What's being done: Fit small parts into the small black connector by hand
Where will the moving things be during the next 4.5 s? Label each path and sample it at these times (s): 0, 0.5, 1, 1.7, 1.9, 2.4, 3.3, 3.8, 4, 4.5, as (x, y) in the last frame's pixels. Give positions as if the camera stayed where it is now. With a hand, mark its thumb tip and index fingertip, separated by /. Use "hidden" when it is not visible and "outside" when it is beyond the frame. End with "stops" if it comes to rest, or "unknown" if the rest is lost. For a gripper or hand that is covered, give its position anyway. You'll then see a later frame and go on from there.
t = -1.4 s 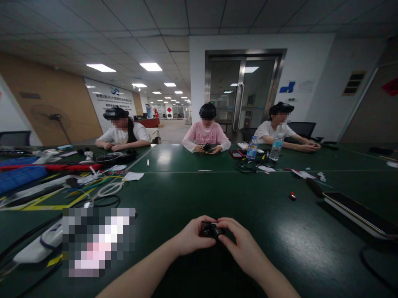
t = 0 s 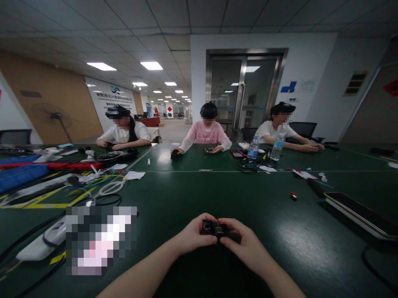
right hand: (223, 239)/(216, 222) (223, 232)/(218, 219) (221, 236)/(216, 225) (222, 237)/(216, 228) (222, 239)/(215, 226) (220, 238)/(215, 229) (219, 239)/(215, 232) (220, 238)/(216, 230) (219, 237)/(215, 229) (219, 238)/(215, 232)

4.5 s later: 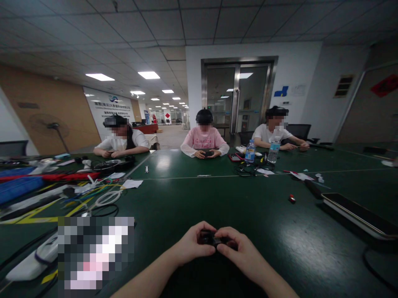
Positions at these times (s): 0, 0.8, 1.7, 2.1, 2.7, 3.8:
small gray insert part: (217, 241) (219, 239) (245, 211) (255, 207) (241, 214) (218, 237)
right hand: (218, 246)/(214, 239) (219, 244)/(214, 238) (247, 213)/(245, 207) (260, 209)/(255, 205) (244, 217)/(241, 210) (221, 243)/(216, 235)

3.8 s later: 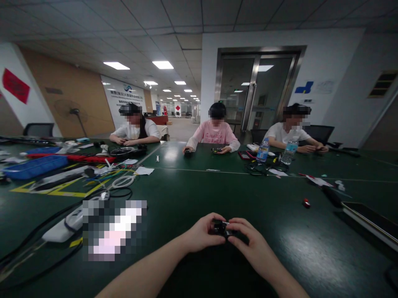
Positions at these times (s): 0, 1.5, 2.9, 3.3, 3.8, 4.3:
left hand: (226, 245)/(225, 224) (224, 236)/(223, 223) (225, 242)/(224, 221) (225, 237)/(223, 221) (225, 239)/(224, 222) (224, 247)/(224, 212)
right hand: (230, 238)/(225, 229) (230, 235)/(223, 228) (231, 238)/(226, 219) (229, 241)/(223, 223) (226, 244)/(219, 227) (231, 237)/(226, 222)

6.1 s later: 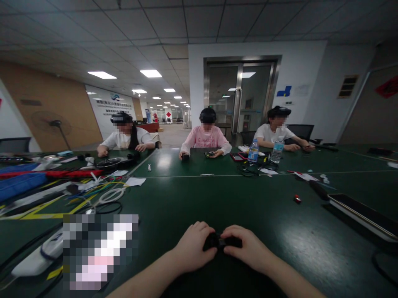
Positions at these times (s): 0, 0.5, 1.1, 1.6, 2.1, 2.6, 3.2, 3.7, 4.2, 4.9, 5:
small gray insert part: (221, 243) (221, 243) (222, 243) (221, 243) (223, 241) (222, 240) (222, 239) (235, 219) (250, 211) (248, 211) (246, 212)
left hand: (214, 251)/(217, 236) (212, 255)/(218, 235) (211, 254)/(217, 235) (211, 253)/(217, 239) (220, 257)/(220, 233) (218, 254)/(219, 233) (219, 253)/(219, 231) stops
right hand: (226, 250)/(220, 240) (226, 254)/(219, 244) (227, 251)/(219, 241) (225, 250)/(218, 242) (226, 247)/(219, 239) (226, 245)/(219, 238) (226, 243)/(218, 236) (236, 222)/(233, 216) (252, 211)/(248, 205) (250, 211)/(247, 206) (248, 212)/(245, 206)

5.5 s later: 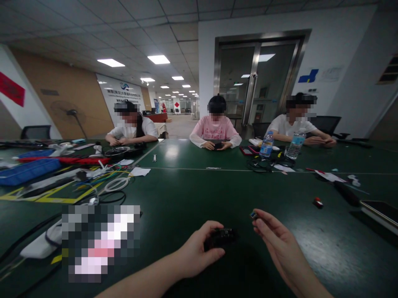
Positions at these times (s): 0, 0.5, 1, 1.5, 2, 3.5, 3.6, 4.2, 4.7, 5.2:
small black connector body: (223, 237) (219, 240) stops
small gray insert part: (254, 215) (227, 242) stops
right hand: (256, 220)/(253, 211) (231, 248)/(226, 239) (234, 254)/(227, 230) (236, 251)/(228, 239) (235, 254)/(227, 235) (233, 253)/(225, 241) (233, 254)/(225, 240) (232, 255)/(224, 241) (232, 256)/(225, 244) (234, 255)/(226, 236)

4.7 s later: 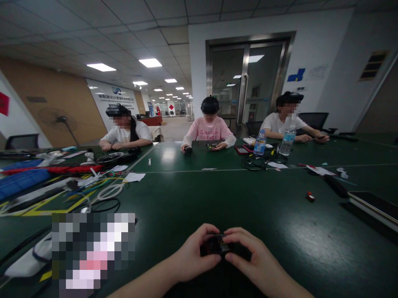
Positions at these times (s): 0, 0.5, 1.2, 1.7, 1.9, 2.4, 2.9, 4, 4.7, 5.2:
small gray insert part: (225, 247) (224, 245) (224, 247) (224, 249) (224, 248) (226, 252) (225, 250) (258, 211) (253, 216) (252, 216)
right hand: (229, 256)/(222, 245) (230, 255)/(222, 236) (228, 256)/(222, 244) (230, 259)/(222, 246) (230, 260)/(222, 247) (230, 261)/(222, 250) (228, 258)/(221, 248) (261, 214)/(259, 207) (254, 219)/(252, 211) (254, 218)/(251, 211)

